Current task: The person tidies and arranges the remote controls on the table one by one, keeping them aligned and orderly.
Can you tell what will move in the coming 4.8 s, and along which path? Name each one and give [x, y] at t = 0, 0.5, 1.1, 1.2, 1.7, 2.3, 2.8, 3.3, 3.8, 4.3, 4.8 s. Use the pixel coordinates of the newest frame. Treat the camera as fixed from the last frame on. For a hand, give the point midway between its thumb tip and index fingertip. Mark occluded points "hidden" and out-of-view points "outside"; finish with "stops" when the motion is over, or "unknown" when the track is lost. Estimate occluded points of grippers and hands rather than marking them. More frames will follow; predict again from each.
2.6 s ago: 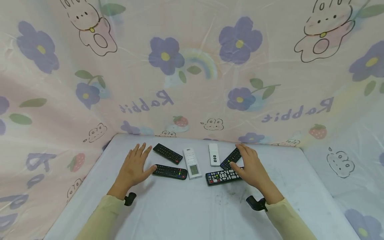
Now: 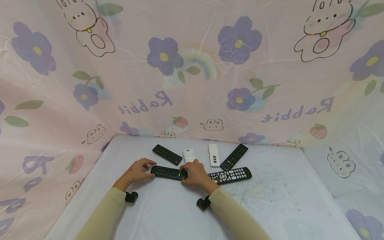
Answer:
black remote with rounded ends: [169, 173] [169, 173] [169, 173] [170, 173] [171, 173] [172, 173] [171, 175] [168, 178] [164, 179] [161, 182] [158, 185]
left hand: [156, 171] [156, 172] [156, 175] [157, 175] [158, 176] [159, 180] [158, 185] [158, 189] [157, 191] [155, 194] [155, 197]
right hand: [182, 176] [182, 177] [183, 176] [183, 176] [186, 173] [187, 170] [187, 168] [183, 168] [177, 167] [172, 168] [167, 171]

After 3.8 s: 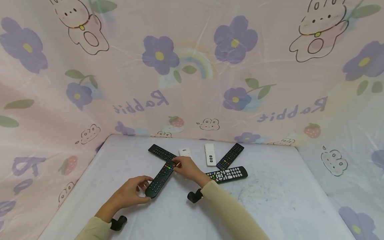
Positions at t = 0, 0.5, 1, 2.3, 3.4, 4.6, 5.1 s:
black remote with rounded ends: [160, 179] [157, 183] [154, 186] stops
left hand: [153, 192] [151, 194] [151, 197] [147, 184] [151, 158] [153, 150] [154, 150]
right hand: [173, 167] [168, 168] [164, 171] [165, 169] [174, 161] stops

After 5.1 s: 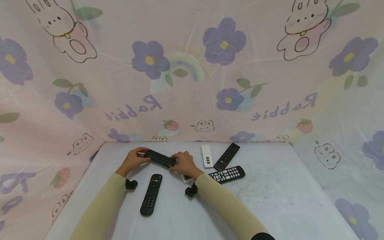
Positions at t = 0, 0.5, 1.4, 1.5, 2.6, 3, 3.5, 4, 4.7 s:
black rectangular remote: [160, 159] [160, 160] [162, 158] [162, 159] [165, 159] [168, 160] [169, 162] [170, 165] [168, 173]
left hand: [150, 155] [149, 156] [150, 156] [151, 156] [151, 161] [152, 162] [154, 167] [157, 173] [159, 184]
right hand: [171, 165] [171, 166] [173, 163] [175, 163] [182, 160] [185, 158] [187, 158] [185, 159] [182, 162]

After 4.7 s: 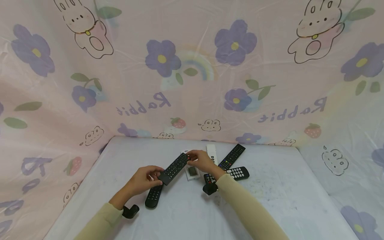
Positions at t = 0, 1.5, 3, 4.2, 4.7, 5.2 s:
black rectangular remote: [174, 169] [168, 187] [166, 190] stops
left hand: [164, 179] [163, 199] [162, 190] [178, 153] [183, 152] [185, 153]
right hand: [188, 160] [177, 175] [182, 170] [195, 173] stops

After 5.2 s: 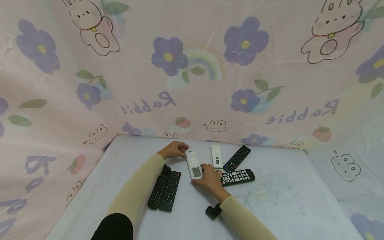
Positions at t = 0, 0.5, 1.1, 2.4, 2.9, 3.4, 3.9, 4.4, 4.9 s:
left hand: [189, 153] [189, 155] [190, 155] [185, 153] [186, 153] [183, 154] [178, 158] [176, 162] [175, 166]
right hand: [198, 175] [197, 175] [197, 175] [197, 171] [199, 172] [201, 172] [207, 169] [210, 166] [211, 166]

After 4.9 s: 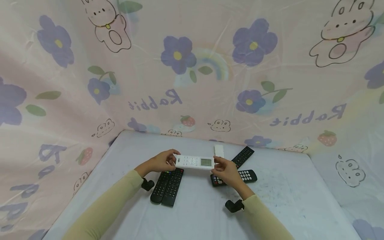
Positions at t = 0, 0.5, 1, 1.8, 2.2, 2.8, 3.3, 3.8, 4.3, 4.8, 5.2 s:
white remote with display screen: [195, 162] [195, 163] [195, 169] [193, 176] [190, 179] [188, 186] [186, 188] stops
left hand: [179, 163] [179, 166] [182, 177] [183, 187] [184, 190] [183, 198] [182, 199] [182, 200] [181, 201] [183, 201] [186, 191]
right hand: [214, 165] [214, 165] [213, 165] [207, 165] [202, 166] [196, 173] [194, 175] [193, 177] [192, 177] [192, 175] [197, 173]

